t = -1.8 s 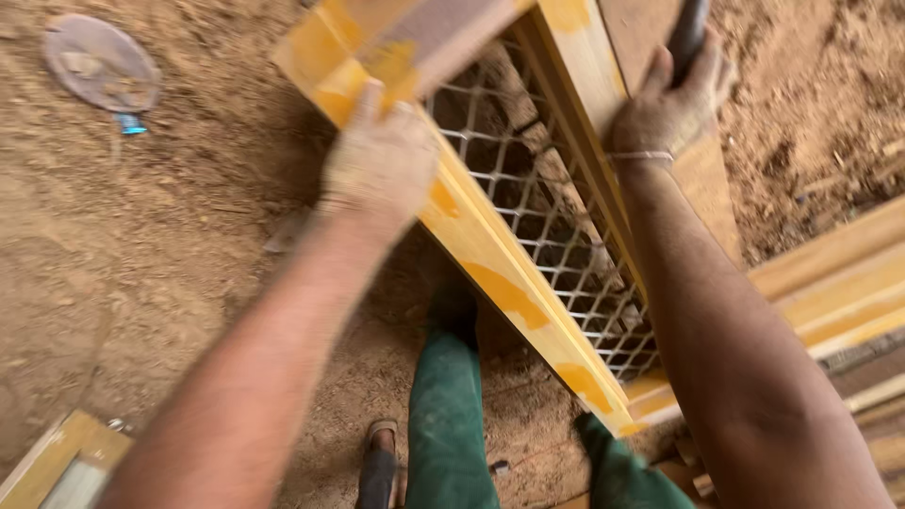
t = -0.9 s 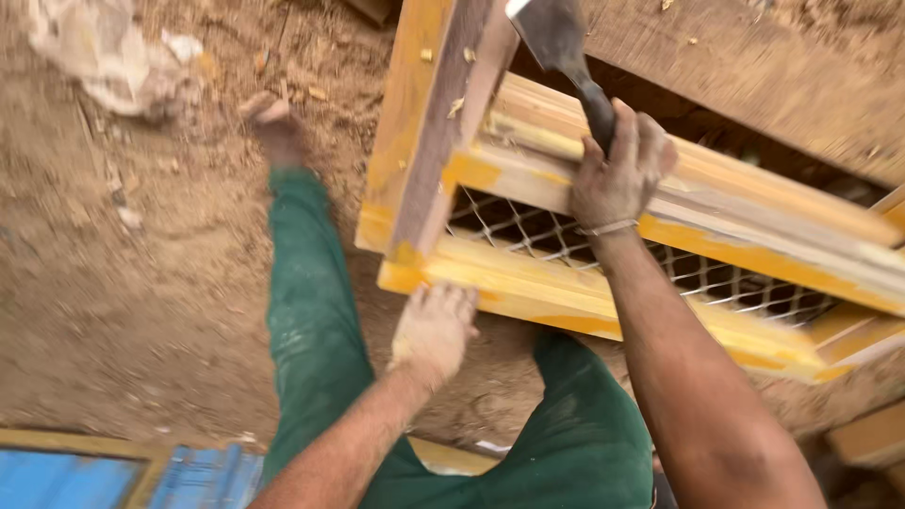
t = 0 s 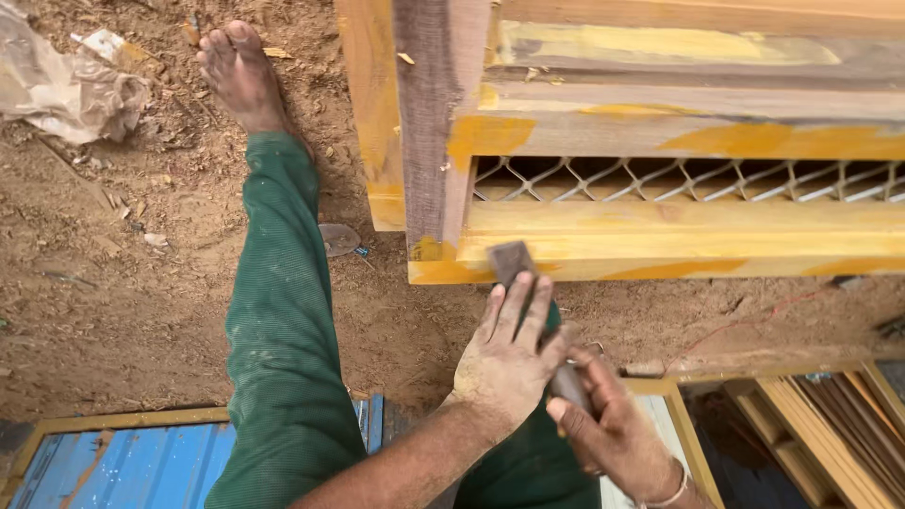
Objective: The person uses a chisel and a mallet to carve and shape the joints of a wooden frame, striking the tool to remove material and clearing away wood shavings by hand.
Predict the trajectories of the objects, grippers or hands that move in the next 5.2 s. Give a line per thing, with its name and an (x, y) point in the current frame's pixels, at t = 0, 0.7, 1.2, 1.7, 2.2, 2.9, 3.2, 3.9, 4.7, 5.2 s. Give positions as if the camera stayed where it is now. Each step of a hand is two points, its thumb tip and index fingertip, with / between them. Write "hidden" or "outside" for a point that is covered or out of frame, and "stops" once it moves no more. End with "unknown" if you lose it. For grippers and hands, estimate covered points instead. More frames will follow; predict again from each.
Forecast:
wide-bladed chisel with wooden handle: (546, 346) (536, 366) (519, 374) (505, 370) (500, 376) (506, 377) (503, 367) (484, 363) (490, 354) (497, 366)
left hand: (540, 383)/(573, 323) (542, 366)/(543, 328) (526, 355)/(526, 330) (513, 344)/(520, 321) (508, 361)/(514, 333) (514, 358)/(521, 331) (516, 352)/(515, 330) (493, 343)/(496, 323) (497, 325)/(506, 313) (512, 346)/(508, 329)
right hand: (555, 408)/(562, 352) (561, 405)/(555, 361) (522, 402)/(529, 360) (498, 396)/(501, 349) (506, 406)/(510, 359) (513, 404)/(514, 355) (500, 402)/(501, 354) (484, 381)/(485, 339) (486, 368)/(484, 344) (494, 386)/(498, 342)

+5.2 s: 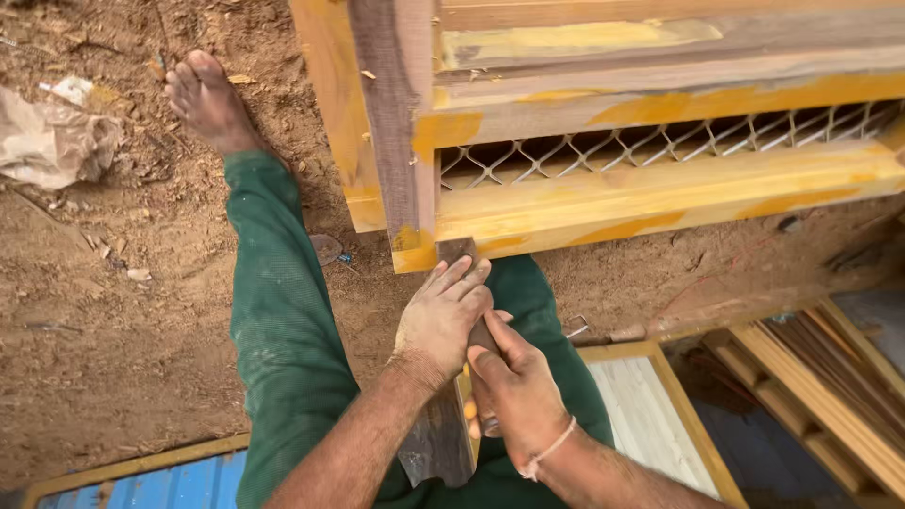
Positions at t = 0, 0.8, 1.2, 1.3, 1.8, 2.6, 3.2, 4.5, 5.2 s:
wide-bladed chisel with wooden handle: (475, 331) (491, 329) (479, 316) (479, 313) (474, 303) (477, 304) (481, 305) (455, 319) (468, 306)
left hand: (487, 310)/(481, 295) (500, 314)/(499, 298) (495, 299)/(487, 283) (493, 291)/(485, 273) (477, 272)/(489, 238) (484, 286)/(483, 268) (494, 293)/(487, 272) (491, 369)/(440, 314) (541, 350)/(494, 299)
right hand: (473, 346)/(472, 308) (498, 354)/(493, 315) (478, 325)/(474, 287) (483, 335)/(478, 303) (470, 318)/(468, 284) (478, 329)/(473, 291) (487, 330)/(480, 290) (506, 353)/(471, 338) (431, 258)/(416, 288)

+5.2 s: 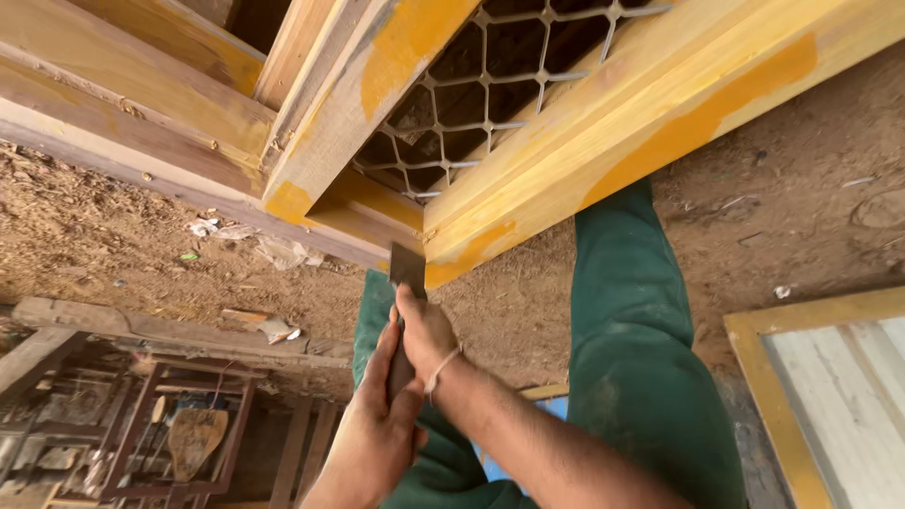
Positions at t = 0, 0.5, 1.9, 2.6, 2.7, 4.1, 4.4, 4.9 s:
wide-bladed chisel with wooden handle: (403, 328) (406, 342) (394, 317) (391, 317) (392, 311) (360, 226) (355, 211) (328, 241)
left hand: (420, 385)/(397, 324) (424, 392)/(399, 337) (409, 358)/(389, 318) (404, 368)/(386, 306) (401, 368)/(386, 307) (285, 253)/(311, 229) (270, 220)/(303, 227) (258, 242)/(287, 246)
right hand: (405, 279)/(394, 308) (406, 295)/(399, 326) (396, 265)/(386, 295) (397, 266)/(389, 299) (400, 268)/(392, 301) (420, 242)/(398, 219) (452, 251)/(442, 238) (401, 248)/(360, 214)

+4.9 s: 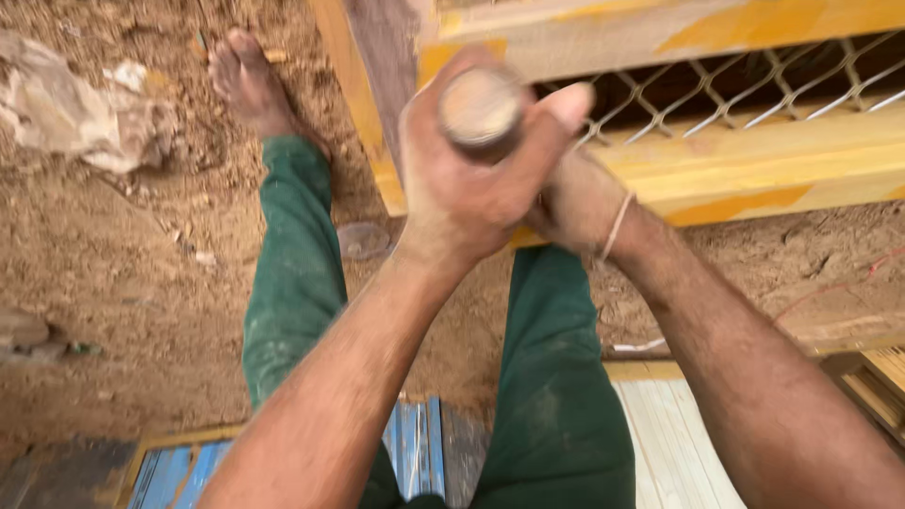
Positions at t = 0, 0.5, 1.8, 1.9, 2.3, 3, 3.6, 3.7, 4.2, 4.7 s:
wide-bladed chisel with wooden handle: (488, 148) (616, 116) (535, 229) (532, 215) (580, 167) (509, 173) (509, 193) (539, 166) (489, 278) (467, 229)
left hand: (560, 101)/(518, 129) (683, 96)/(617, 37) (702, 329)/(631, 318) (683, 323)/(649, 321) (373, 247)/(355, 199) (288, 136)/(305, 117) (285, 141)/(298, 122) (276, 136)/(285, 114) (566, 410)/(601, 410) (542, 374)/(505, 355)
right hand: (513, 196)/(490, 133) (525, 192)/(504, 162) (530, 221)/(501, 196) (523, 211)/(495, 161) (596, 186)/(577, 166) (536, 188)/(519, 147) (525, 204)/(511, 164) (538, 193)/(524, 152) (528, 306)/(522, 251) (452, 176)/(435, 136)

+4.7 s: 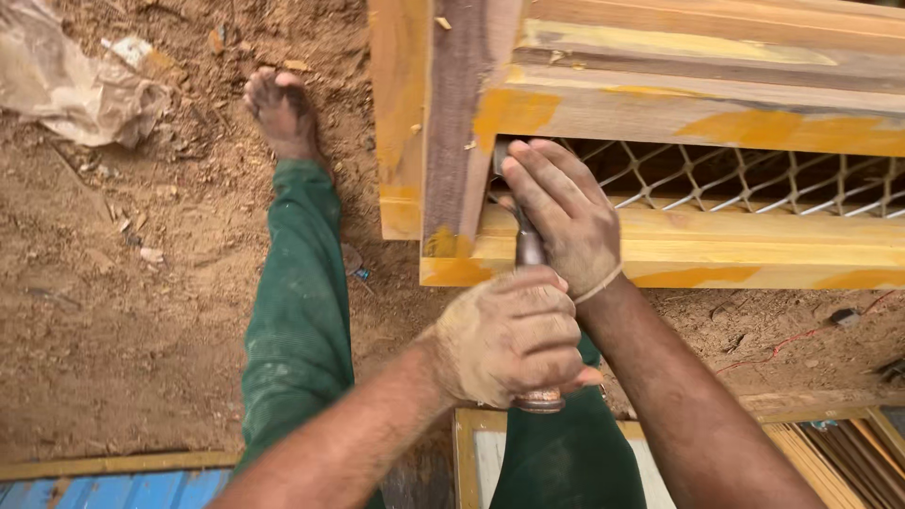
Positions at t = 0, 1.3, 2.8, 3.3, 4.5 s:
wide-bladed chisel with wooden handle: (527, 247) (516, 310) (592, 275) (614, 274) (602, 239)
left hand: (591, 382)/(560, 364) (580, 427)/(554, 427) (636, 391)/(646, 384) (664, 368)/(680, 384) (699, 323)/(711, 339)
right hand: (505, 200)/(506, 162) (512, 276)/(491, 235) (569, 277)/(568, 237) (582, 269)/(542, 223) (527, 209)/(503, 168)

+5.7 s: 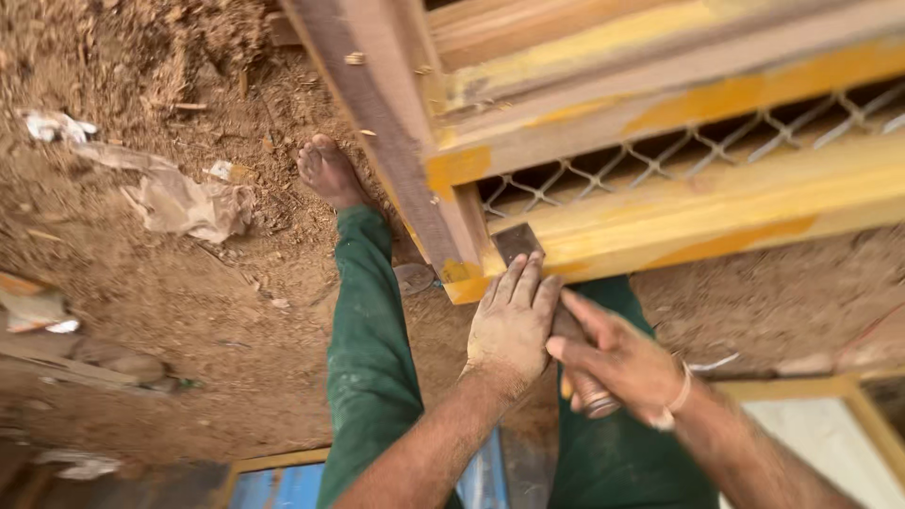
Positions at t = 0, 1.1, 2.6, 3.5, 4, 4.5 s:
wide-bladed chisel with wooden handle: (554, 314) (564, 320) (570, 279) (566, 280) (596, 276) (560, 249)
left hand: (550, 320)/(554, 271) (534, 326)/(536, 290) (621, 322)/(560, 294) (632, 299)/(575, 263) (615, 358)/(600, 285) (598, 322)/(565, 261)
right hand: (547, 350)/(546, 292) (579, 346)/(556, 318) (568, 262)/(535, 230) (541, 247)/(517, 215) (612, 267)/(562, 233) (555, 234)/(529, 211)

